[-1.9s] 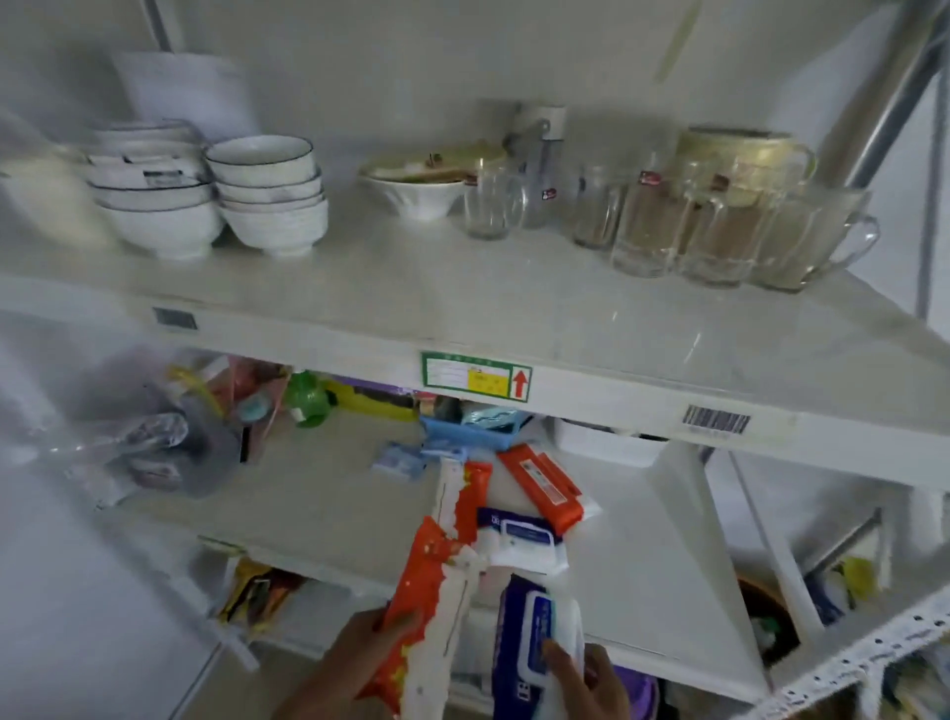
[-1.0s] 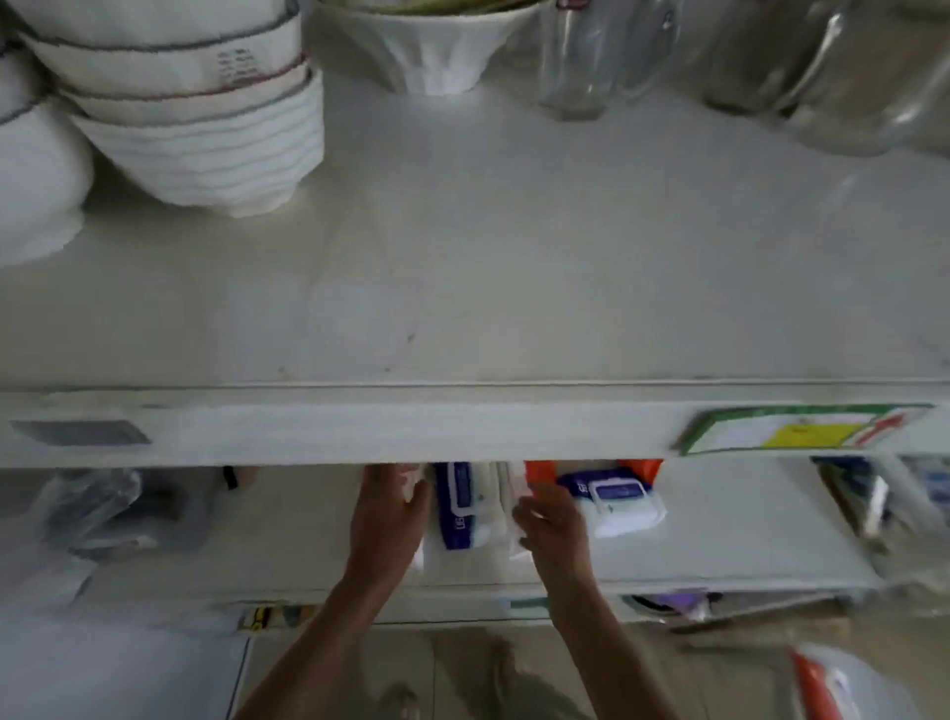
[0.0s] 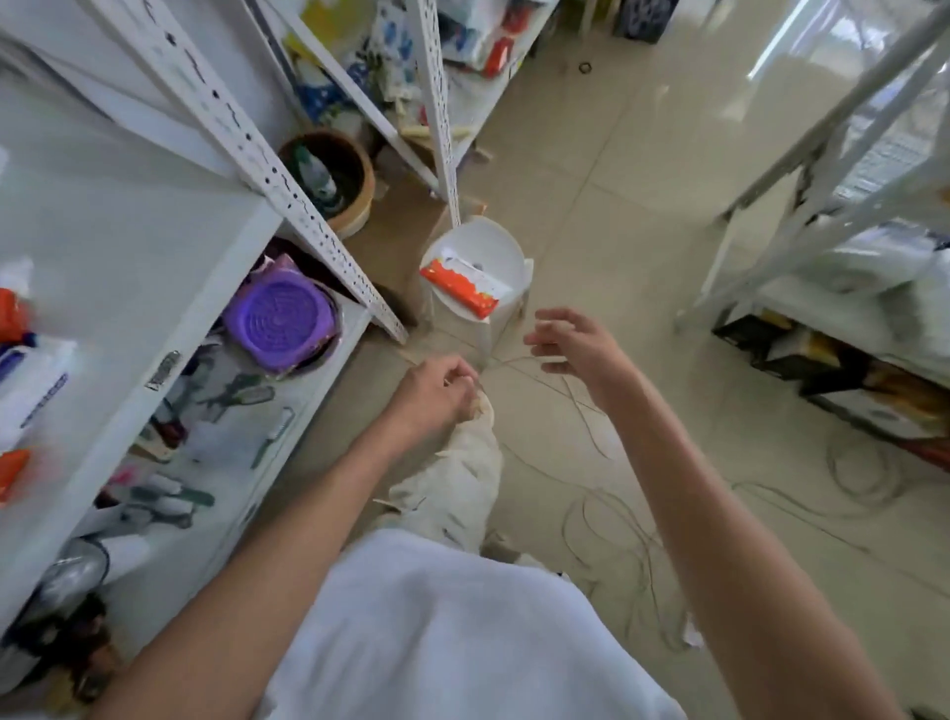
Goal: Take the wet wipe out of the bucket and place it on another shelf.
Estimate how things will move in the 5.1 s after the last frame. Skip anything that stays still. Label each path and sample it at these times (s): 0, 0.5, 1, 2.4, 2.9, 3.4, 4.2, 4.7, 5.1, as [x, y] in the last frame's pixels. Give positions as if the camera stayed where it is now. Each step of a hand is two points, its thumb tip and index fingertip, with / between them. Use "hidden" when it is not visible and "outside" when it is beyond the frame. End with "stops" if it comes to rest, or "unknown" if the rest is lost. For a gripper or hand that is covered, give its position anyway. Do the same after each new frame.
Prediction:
orange and white wet wipe pack: [7, 475] [7, 475] [7, 475] [7, 475] [7, 475] [7, 475] [7, 475] outside outside
orange wet wipe pack with barcode: [9, 315] [9, 315] [9, 315] [9, 315] [9, 315] [9, 315] [9, 315] outside [23, 328]
orange and white wet wipe pack: [465, 282] [465, 282] [463, 280] [257, 511] outside outside stops
left hand: [471, 382]/[478, 388] [454, 270]/[461, 269] [448, 261]/[453, 267] [135, 590]/[161, 575] outside outside outside outside outside
right hand: [542, 330]/[534, 322] [532, 253]/[518, 247] [485, 255]/[476, 250] [198, 515]/[227, 503] outside outside outside outside outside

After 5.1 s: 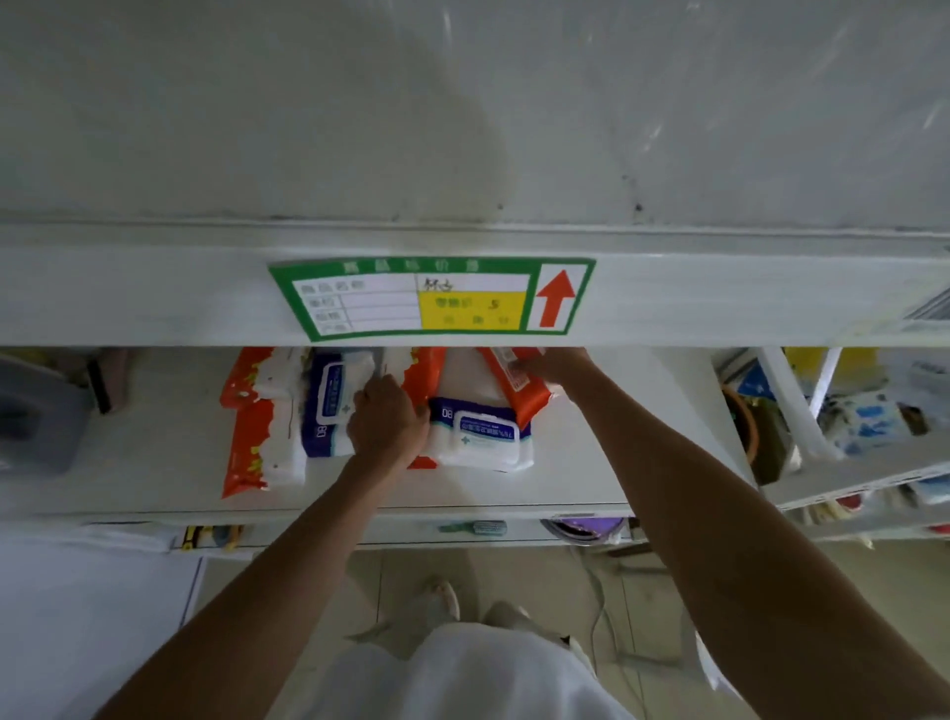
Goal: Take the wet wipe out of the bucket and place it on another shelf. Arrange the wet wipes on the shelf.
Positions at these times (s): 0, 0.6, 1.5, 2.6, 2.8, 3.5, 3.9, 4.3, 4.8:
blue and white wet wipe pack: [335, 401] [335, 401] [335, 401] [335, 401] [335, 401] [343, 402] [350, 400] [358, 406] [402, 396]
orange and white wet wipe pack: [413, 383] [422, 373] [710, 425] [683, 406] stops
blue and white wet wipe pack: [478, 434] [478, 434] [478, 434] [478, 434] [478, 434] [455, 419] [507, 398] [526, 397] [539, 432]
orange wet wipe pack with barcode: [520, 379] [681, 410] [750, 431] [640, 407] stops
left hand: [425, 402]/[390, 388] [439, 361]/[418, 361] [737, 418]/[713, 419] [704, 406]/[671, 375] [680, 404]/[647, 374] [319, 424]/[302, 419] [328, 367]/[311, 365] [371, 408]/[318, 349] [416, 389]/[369, 356]
right hand: [500, 364]/[530, 355] [685, 420]/[688, 423] [768, 407]/[732, 425] [690, 412]/[716, 384] [692, 406]/[726, 363] [443, 432]/[486, 419] [489, 403]/[530, 419] [506, 400]/[560, 404] [407, 377]/[412, 377]

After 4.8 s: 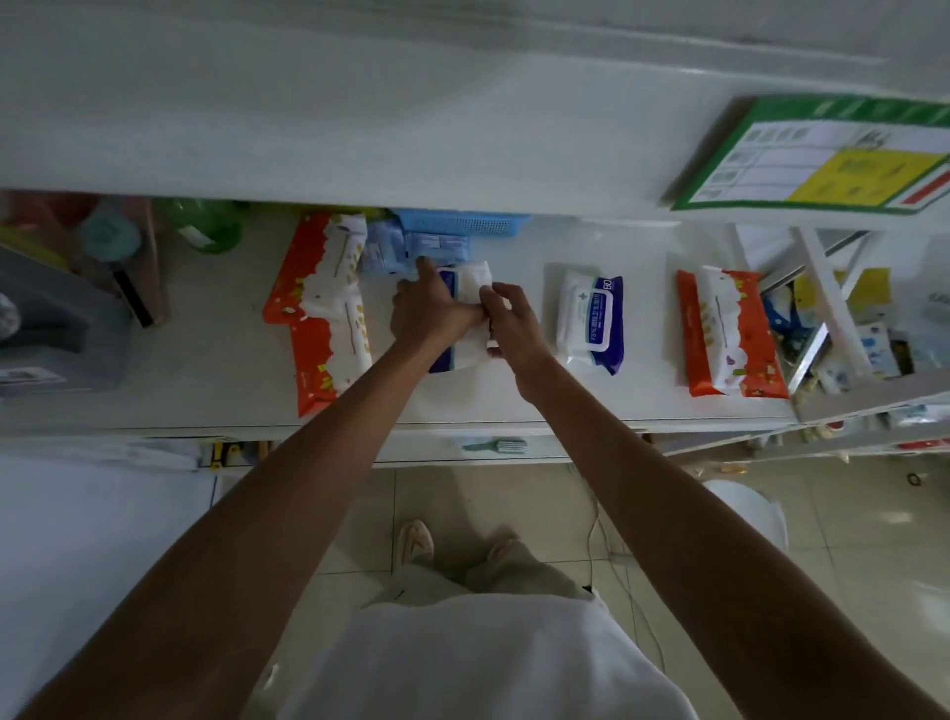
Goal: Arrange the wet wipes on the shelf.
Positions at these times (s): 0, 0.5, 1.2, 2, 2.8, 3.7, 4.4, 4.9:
orange and white wet wipe pack: [331, 356] [331, 356] [331, 356] [309, 367] [459, 354] [797, 420] [773, 313] [749, 365]
blue and white wet wipe pack: [463, 315] [588, 303] [597, 318] stops
orange and white wet wipe pack: [318, 267] [318, 267] [318, 267] [321, 265] [367, 334] [693, 366] [687, 302] [737, 295]
left hand: [493, 306]/[434, 272] [595, 284]/[568, 257] [587, 295]/[561, 276] [307, 267]/[290, 295] [333, 369]/[359, 349] [730, 408]/[730, 394] [750, 299]/[700, 306] [813, 290]/[761, 299]
right hand: [486, 293]/[483, 294] [615, 287]/[617, 289] [616, 283]/[638, 283] [294, 357]/[349, 337] [449, 354]/[457, 352] [825, 419]/[803, 422] [801, 307]/[782, 315] [794, 314]/[776, 315]

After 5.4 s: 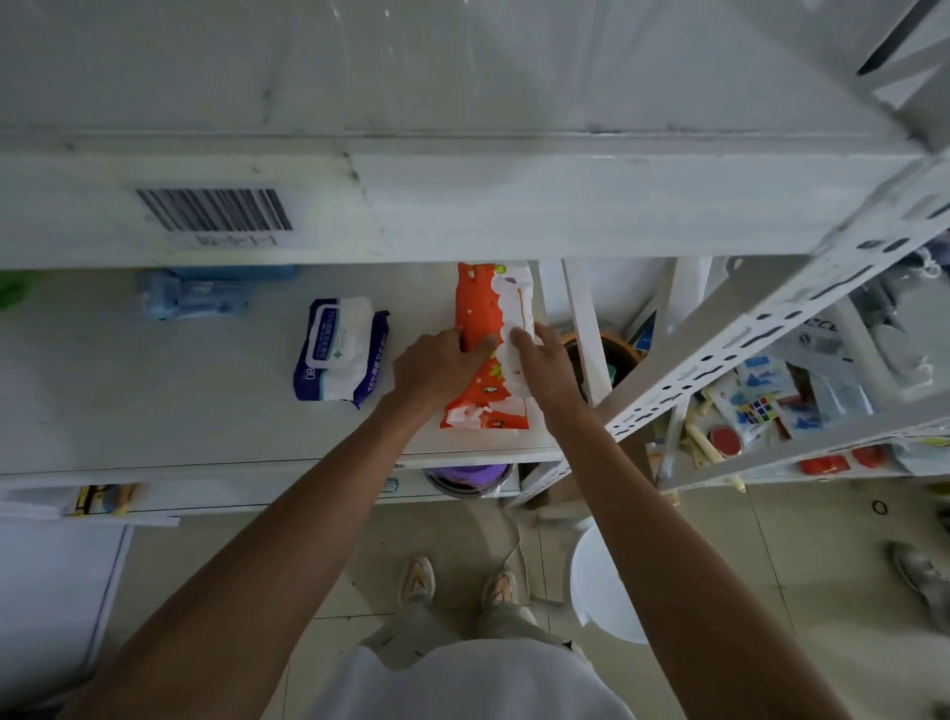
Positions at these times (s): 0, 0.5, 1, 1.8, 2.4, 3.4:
orange and white wet wipe pack: [494, 327] [473, 307] [491, 331] stops
small light blue wipe packet: [160, 294] [160, 294] [160, 294] [165, 302] [163, 358] [228, 335]
small light blue wipe packet: [215, 297] [215, 297] [215, 297] [196, 378] [224, 404] [234, 368]
left hand: [501, 332]/[469, 346] [337, 311]/[331, 340] [114, 382]/[123, 392] [108, 356]/[130, 323] [92, 382]/[105, 369] [209, 340]/[187, 331]
right hand: [515, 326]/[523, 328] [423, 297]/[447, 273] [178, 352]/[197, 333] [160, 387]/[179, 368] [176, 407]/[211, 386] [208, 377]/[223, 356]

